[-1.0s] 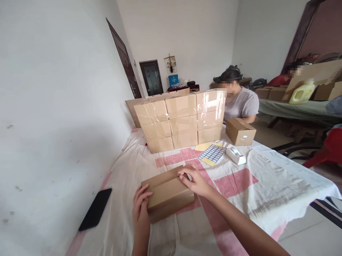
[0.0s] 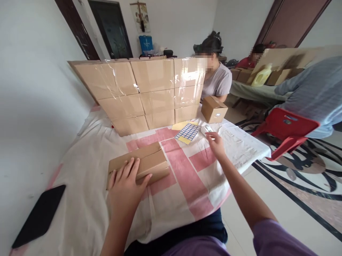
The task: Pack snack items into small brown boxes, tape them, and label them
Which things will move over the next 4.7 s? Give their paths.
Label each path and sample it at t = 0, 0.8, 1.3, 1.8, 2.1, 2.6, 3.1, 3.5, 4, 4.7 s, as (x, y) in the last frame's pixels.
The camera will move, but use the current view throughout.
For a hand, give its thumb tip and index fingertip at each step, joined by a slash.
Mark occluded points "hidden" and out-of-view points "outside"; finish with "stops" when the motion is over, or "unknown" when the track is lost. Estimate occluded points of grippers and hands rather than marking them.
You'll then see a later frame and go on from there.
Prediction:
small brown cardboard box: (140, 166) (138, 160) stops
left hand: (149, 171)/(138, 158) (215, 147)/(210, 132) (215, 140)/(208, 126) (215, 139)/(208, 126) (214, 139)/(208, 126) (214, 138)/(207, 126) (214, 137)/(208, 127) (215, 138)/(208, 126) (215, 139)/(208, 126) (213, 135)/(207, 122)
right hand: (205, 136)/(203, 135) (210, 133)/(213, 132) unknown

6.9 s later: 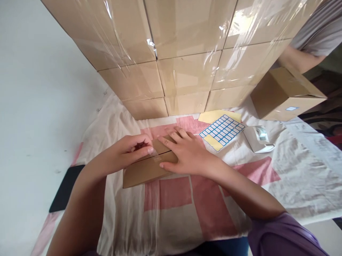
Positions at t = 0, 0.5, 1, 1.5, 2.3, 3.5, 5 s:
small brown cardboard box: (155, 162) (156, 162) (156, 162) (156, 162) (150, 161) (147, 158) (147, 158)
sheet of blue-bordered labels: (222, 132) (222, 132) (222, 132) (222, 132) (222, 132) (222, 130) (238, 119)
piece of clear tape: (154, 154) (160, 154) (162, 155) (161, 154) (158, 150) (157, 144) (157, 144)
left hand: (155, 150)/(146, 157) (160, 153)/(153, 154) (160, 153)/(150, 153) (161, 150)/(145, 147) (158, 174)/(158, 154) (213, 134)/(205, 126) (209, 127)/(213, 125)
right hand: (159, 166)/(158, 139) (159, 165)/(158, 138) (160, 165)/(158, 139) (159, 164)/(158, 140) (166, 163)/(160, 141) (236, 127)/(235, 125) (222, 133)/(225, 126)

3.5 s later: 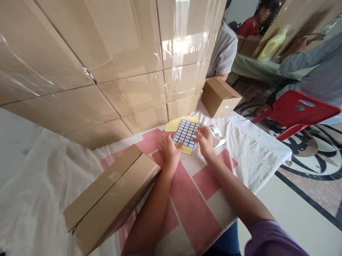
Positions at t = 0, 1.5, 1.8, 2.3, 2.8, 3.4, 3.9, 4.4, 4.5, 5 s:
sheet of blue-bordered labels: (186, 136) (194, 124) (189, 130) (190, 125) (194, 121) (189, 128) (190, 128) (189, 129) (189, 128) (188, 132)
left hand: (180, 142)/(172, 135) (173, 137)/(176, 134) (179, 138)/(176, 135) (178, 138)/(175, 135) (178, 138)/(177, 139) (178, 138)/(178, 139) (180, 139)/(179, 138) (178, 139)/(179, 138) (178, 139)/(179, 139) (171, 139)/(173, 139)
right hand: (195, 131)/(195, 129) (185, 140)/(187, 132) (186, 139)/(187, 130) (186, 139)/(186, 131) (186, 140)/(185, 131) (189, 137)/(188, 129) (189, 139)/(188, 130) (189, 140)/(188, 131) (189, 140)/(188, 131) (187, 140)/(188, 135)

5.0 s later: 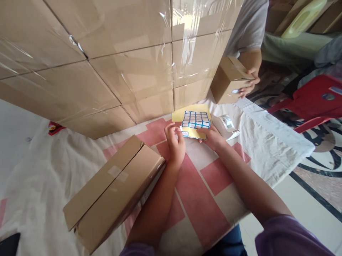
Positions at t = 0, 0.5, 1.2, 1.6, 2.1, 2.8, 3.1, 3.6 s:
small brown cardboard box: (113, 191) (113, 191) (113, 191) (113, 191) (127, 181) (127, 184) (131, 189) (136, 210)
small blue-bordered label: (181, 129) (180, 127) (201, 138) (205, 132) (179, 163) (166, 171) (169, 184) (180, 215)
left hand: (178, 130)/(180, 130) (177, 129)/(179, 129) (198, 139)/(197, 136) (200, 144)/(204, 139) (149, 194)/(144, 158) (151, 202)/(150, 164) (151, 213)/(159, 177) (149, 237)/(168, 207)
right hand: (196, 131)/(197, 125) (201, 127)/(209, 131) (199, 130)/(202, 135) (203, 130)/(205, 126) (178, 164)/(178, 165) (165, 178)/(158, 154) (166, 178)/(164, 169) (182, 232)/(177, 196)

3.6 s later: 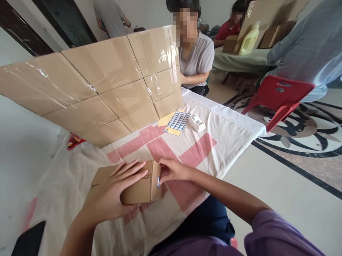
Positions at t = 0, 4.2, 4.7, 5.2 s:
small brown cardboard box: (128, 183) (122, 171) (118, 180) (118, 209)
small blue-bordered label: (158, 181) (156, 165) hidden hidden
left hand: (136, 196)/(146, 171) outside unknown
right hand: (159, 189)/(158, 172) (113, 184)/(126, 169) (127, 192)/(141, 176) (143, 192)/(149, 179)

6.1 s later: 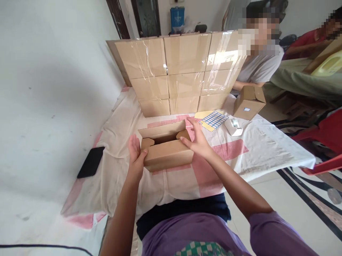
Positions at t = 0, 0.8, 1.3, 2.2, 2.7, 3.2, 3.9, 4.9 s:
small brown cardboard box: (166, 146) (167, 147) (170, 141) (170, 133) stops
left hand: (145, 149)/(132, 135) (176, 156)/(169, 140) (177, 146)/(174, 134) (240, 135)/(232, 115) (241, 134)/(233, 117) (241, 134)/(233, 117) (236, 136)/(234, 119) (238, 131)/(235, 120)
right hand: (181, 138)/(183, 122) (180, 153)/(175, 141) unknown

